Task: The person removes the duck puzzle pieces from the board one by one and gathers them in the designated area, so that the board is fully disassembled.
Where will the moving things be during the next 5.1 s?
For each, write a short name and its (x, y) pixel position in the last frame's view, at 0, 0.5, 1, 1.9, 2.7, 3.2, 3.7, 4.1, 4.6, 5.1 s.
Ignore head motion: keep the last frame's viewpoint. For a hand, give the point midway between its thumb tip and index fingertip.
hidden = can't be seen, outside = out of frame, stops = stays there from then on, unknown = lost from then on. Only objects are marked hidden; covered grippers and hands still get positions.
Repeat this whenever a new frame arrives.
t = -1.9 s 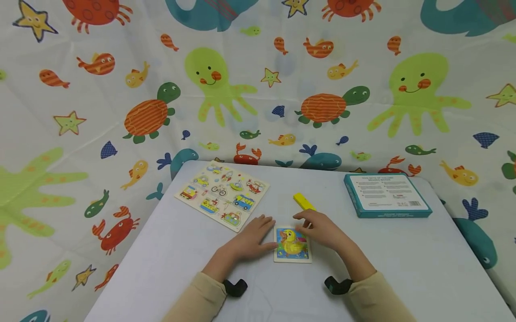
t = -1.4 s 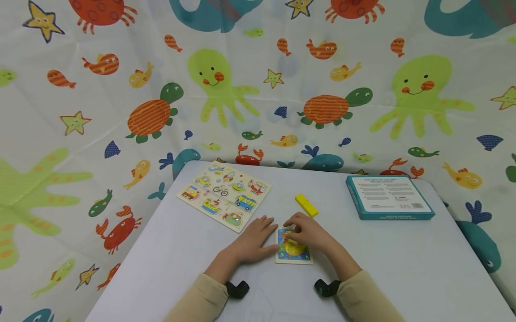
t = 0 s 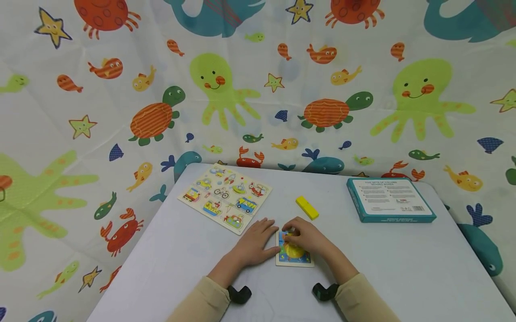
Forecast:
blue puzzle piece with orange duck beak: (283, 237) (284, 237) (287, 234) (326, 223) (334, 230) stops
right hand: (278, 236) (281, 234) (285, 229) (323, 219) (333, 226) (333, 227) (327, 223) (313, 221) (292, 229) (285, 235)

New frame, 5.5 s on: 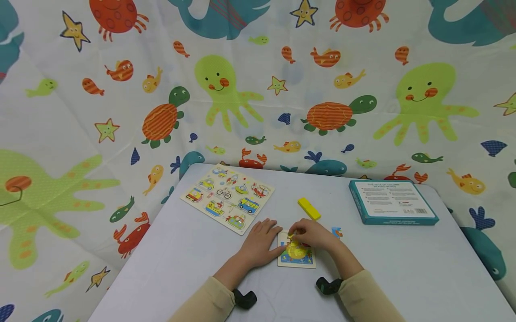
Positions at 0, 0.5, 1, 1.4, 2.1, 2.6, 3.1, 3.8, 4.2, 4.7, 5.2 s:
puzzle piece with yellow duck head: (293, 239) (294, 238) (295, 237) (295, 236) (293, 237) (293, 237) (296, 234) (323, 222) (343, 226) (354, 234) (354, 237)
right hand: (286, 238) (286, 238) (287, 237) (287, 237) (289, 234) (289, 235) (292, 230) (318, 219) (340, 220) (350, 229) (350, 233)

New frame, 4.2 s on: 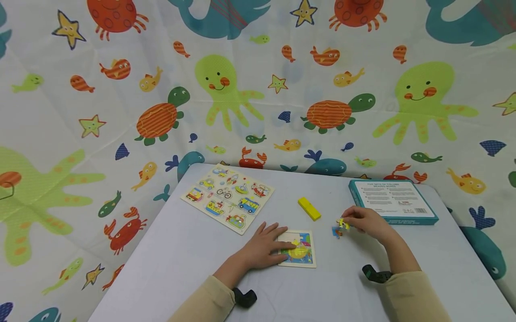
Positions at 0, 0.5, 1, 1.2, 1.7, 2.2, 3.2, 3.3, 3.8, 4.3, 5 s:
puzzle piece with yellow duck head: (343, 224) (354, 233) stops
right hand: (340, 220) (350, 228) (349, 232) (349, 232) (351, 230) (348, 226) (304, 232) (301, 233) (297, 239) stops

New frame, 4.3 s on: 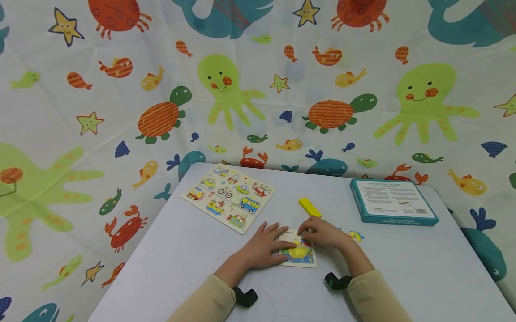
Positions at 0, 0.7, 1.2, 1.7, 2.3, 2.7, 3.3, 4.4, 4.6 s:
blue puzzle piece with green and pink patches: (306, 240) (306, 240) (306, 240) (307, 240) (305, 238) (305, 237) (332, 229) (377, 236) (378, 238)
right hand: (297, 237) (298, 238) (298, 238) (298, 237) (299, 234) (299, 234) (327, 223) (374, 231) (374, 233)

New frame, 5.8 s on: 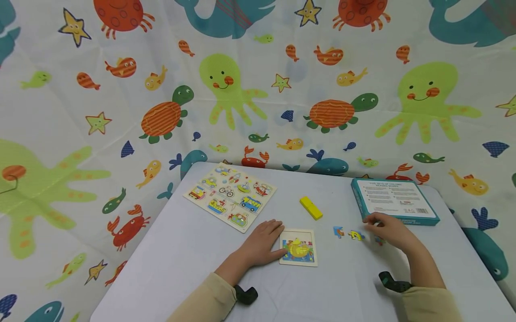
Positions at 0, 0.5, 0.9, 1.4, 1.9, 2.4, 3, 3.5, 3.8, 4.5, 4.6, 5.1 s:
blue and yellow duck chest puzzle piece: (287, 246) (287, 246) (287, 246) (287, 246) (287, 246) (288, 246) (287, 245) (288, 245) (289, 244) (310, 230) (315, 228) (336, 234)
right hand: (360, 227) (325, 228) (303, 233) (285, 238) (283, 240) (284, 241) (283, 241) (283, 241) (284, 240) (306, 228) (311, 227) (332, 231)

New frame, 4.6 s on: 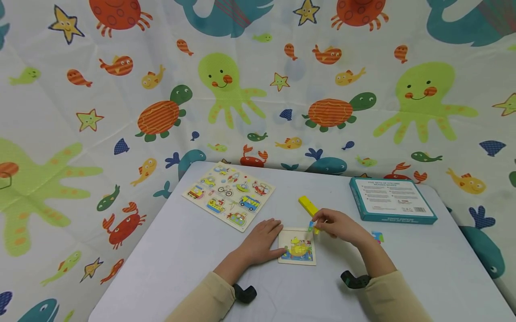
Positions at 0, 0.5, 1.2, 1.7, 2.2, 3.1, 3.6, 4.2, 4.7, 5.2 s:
blue and yellow duck chest puzzle piece: (314, 227) (334, 233) (343, 244) (343, 245) (343, 245) (343, 247) hidden hidden hidden hidden
right hand: (310, 226) (330, 230) (340, 242) (339, 242) (340, 242) (316, 234) (297, 235) (291, 241) stops

